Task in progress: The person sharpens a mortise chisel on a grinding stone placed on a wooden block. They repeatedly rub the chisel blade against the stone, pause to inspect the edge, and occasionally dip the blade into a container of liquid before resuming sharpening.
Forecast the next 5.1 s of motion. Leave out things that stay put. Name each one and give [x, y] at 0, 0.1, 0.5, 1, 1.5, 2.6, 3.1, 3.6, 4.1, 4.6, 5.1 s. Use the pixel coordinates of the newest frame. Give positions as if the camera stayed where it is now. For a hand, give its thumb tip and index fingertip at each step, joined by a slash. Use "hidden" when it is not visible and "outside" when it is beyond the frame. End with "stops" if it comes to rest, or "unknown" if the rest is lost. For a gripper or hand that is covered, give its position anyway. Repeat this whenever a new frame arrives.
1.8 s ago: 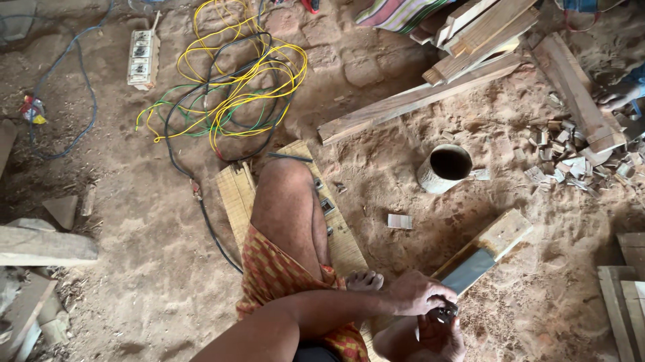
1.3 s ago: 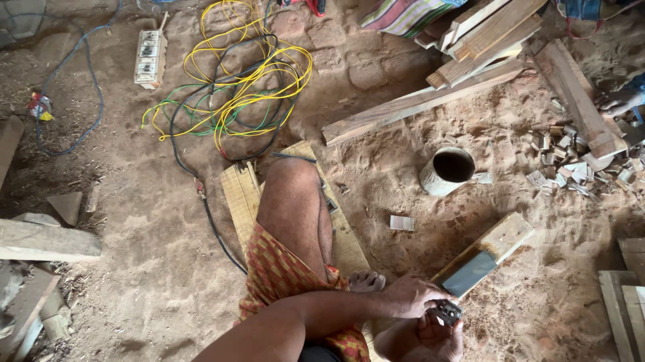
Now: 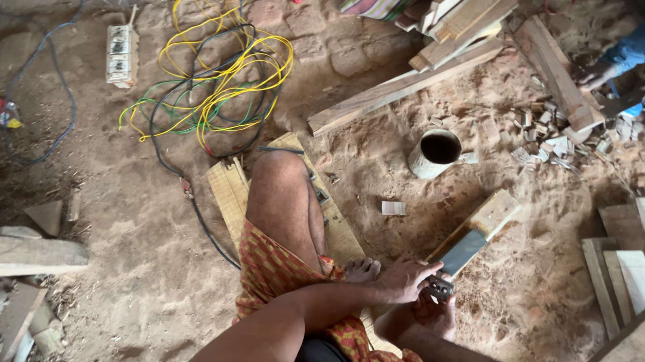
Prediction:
metal blade in holder with holes: [438, 289] [440, 289] [428, 292] [424, 286] [422, 286] [441, 293] [451, 298] [450, 298] [449, 298] [446, 296] [445, 296]
left hand: [427, 287]/[444, 263] [426, 286]/[440, 265] [415, 282]/[432, 263] [408, 278]/[425, 261] [408, 276]/[424, 257] [458, 294]/[442, 271] [461, 310]/[451, 268] [451, 303]/[450, 277] [448, 287]/[447, 272] [455, 288]/[446, 279] [448, 281]/[447, 280]
right hand: [456, 296]/[437, 279] [456, 294]/[437, 277] [445, 299]/[426, 279] [436, 297]/[417, 280] [436, 295]/[416, 278] outside outside unknown

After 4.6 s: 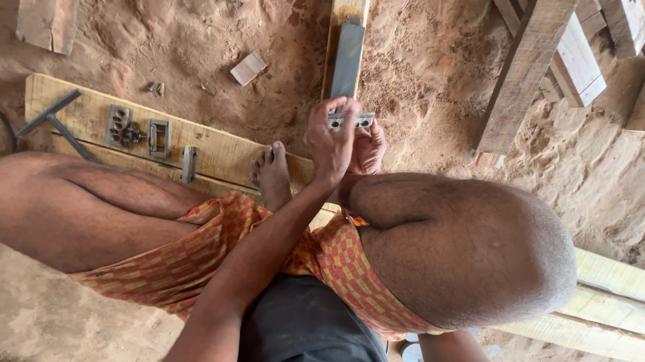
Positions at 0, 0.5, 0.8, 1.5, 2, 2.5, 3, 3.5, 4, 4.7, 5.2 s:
metal blade in holder with holes: [352, 121] [352, 120] [351, 117] [345, 114] [344, 114] [342, 116] [347, 130] [351, 125] [348, 131] [345, 137] [341, 139]
left hand: [355, 107]/[344, 102] [345, 104]/[345, 100] [342, 117]/[339, 107] [339, 119]/[333, 111] [339, 120]/[333, 111] [340, 122]/[335, 114] [335, 133]/[338, 123] [337, 127]/[339, 120] [340, 139]/[344, 122] stops

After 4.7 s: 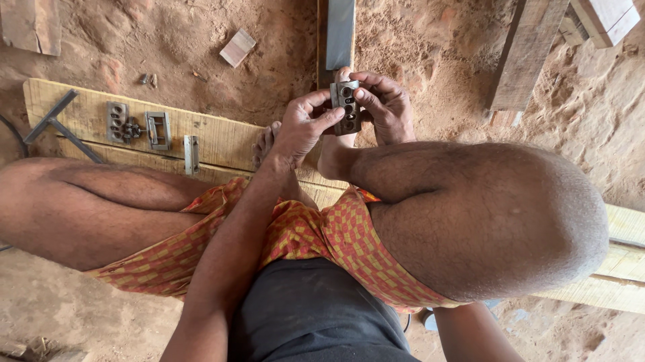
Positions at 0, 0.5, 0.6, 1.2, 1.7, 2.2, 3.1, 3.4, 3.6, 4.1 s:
metal blade in holder with holes: [346, 108] [342, 110] [342, 112] [342, 122] [340, 113] [309, 104] [286, 97] [279, 101] [302, 102] [338, 109]
left hand: [341, 111]/[345, 95] [338, 108]/[344, 96] [337, 108]/[343, 97] [338, 117]/[342, 105] [332, 115]/[334, 104] [304, 118]/[307, 122] [283, 122]/[287, 119] [275, 115]/[278, 109] [297, 105]/[299, 97] [325, 113]/[330, 100]
right hand: [357, 93]/[354, 79] [350, 102]/[351, 87] [350, 103]/[352, 89] [350, 109]/[352, 98] [343, 111]/[342, 98] [309, 112]/[314, 100] [374, 138]/[368, 129] [413, 221]/[415, 217] [402, 187]/[404, 179] [399, 152]/[390, 136]

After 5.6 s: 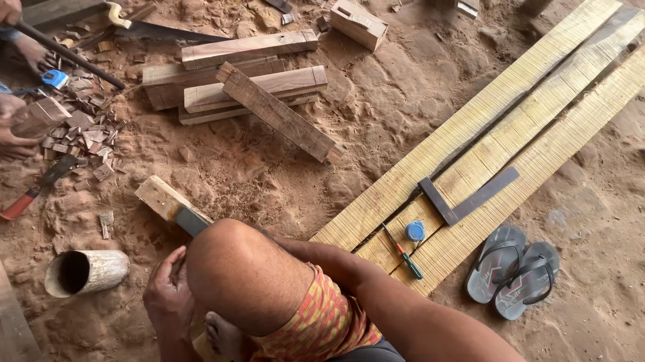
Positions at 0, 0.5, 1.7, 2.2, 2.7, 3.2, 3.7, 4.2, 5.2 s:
metal blade in holder with holes: hidden [202, 234] [209, 245] [249, 259] [242, 267] [239, 250] [223, 218] [231, 189] [249, 203]
left hand: [190, 264]/[182, 252] [199, 245]/[180, 228] [217, 252]/[199, 238] [163, 264]/[157, 256] unknown
right hand: [275, 245]/[254, 253] [278, 247]/[256, 257] [296, 243]/[280, 248] [241, 265]/[235, 255] [248, 280]/[241, 261] [245, 248]/[239, 246] [230, 201]/[226, 216] [236, 177]/[233, 194] [254, 192]/[250, 204]

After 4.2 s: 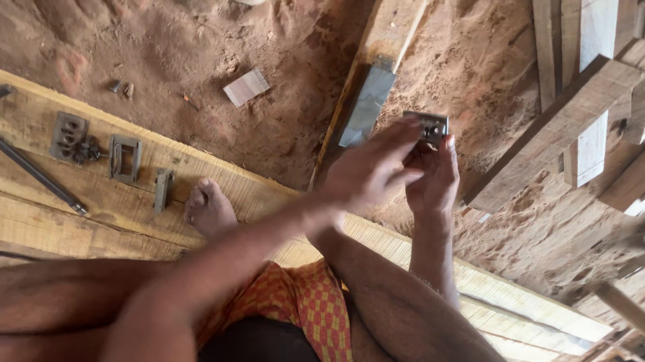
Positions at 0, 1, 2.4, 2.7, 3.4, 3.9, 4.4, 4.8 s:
metal blade in holder with holes: [427, 128] [407, 149] [403, 122] [415, 123] [416, 146] [405, 149] [404, 143] [404, 142]
grey sharpening stone: [367, 107] [367, 107] [367, 107] [367, 107] [367, 107] [354, 104] [356, 96] [355, 98]
left hand: [415, 179]/[417, 128] outside [450, 172]/[441, 116] [374, 170]/[388, 126] [379, 65]/[403, 42] [325, 86]/[347, 57] [350, 122]/[327, 83] [361, 125]/[329, 84]
right hand: [452, 139]/[419, 130] [427, 160]/[402, 144] [451, 140]/[418, 115] [441, 131]/[415, 120] [438, 155]/[414, 140] [427, 160]/[402, 144] [421, 156]/[396, 140] [423, 154]/[398, 138]

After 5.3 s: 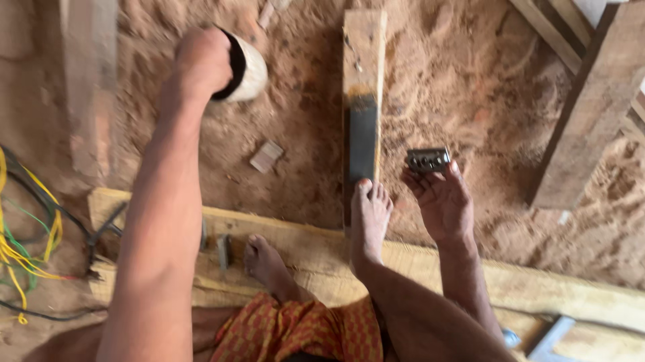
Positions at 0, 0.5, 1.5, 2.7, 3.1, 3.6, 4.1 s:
metal blade in holder with holes: [428, 160] [412, 166] [418, 161] [378, 158] [367, 163] [363, 169] [357, 166]
left hand: [229, 60]/[231, 55] [224, 78]/[233, 72] [354, 176]/[379, 140] [362, 136]/[371, 115] [358, 155]/[367, 147] [347, 166]/[365, 147] [342, 168]/[349, 147]
right hand: [452, 166]/[427, 156] [437, 170]/[408, 163] [446, 166]/[414, 158] [395, 164]/[378, 157] [382, 170]/[371, 159] [379, 178]/[363, 161] [366, 181]/[355, 163]

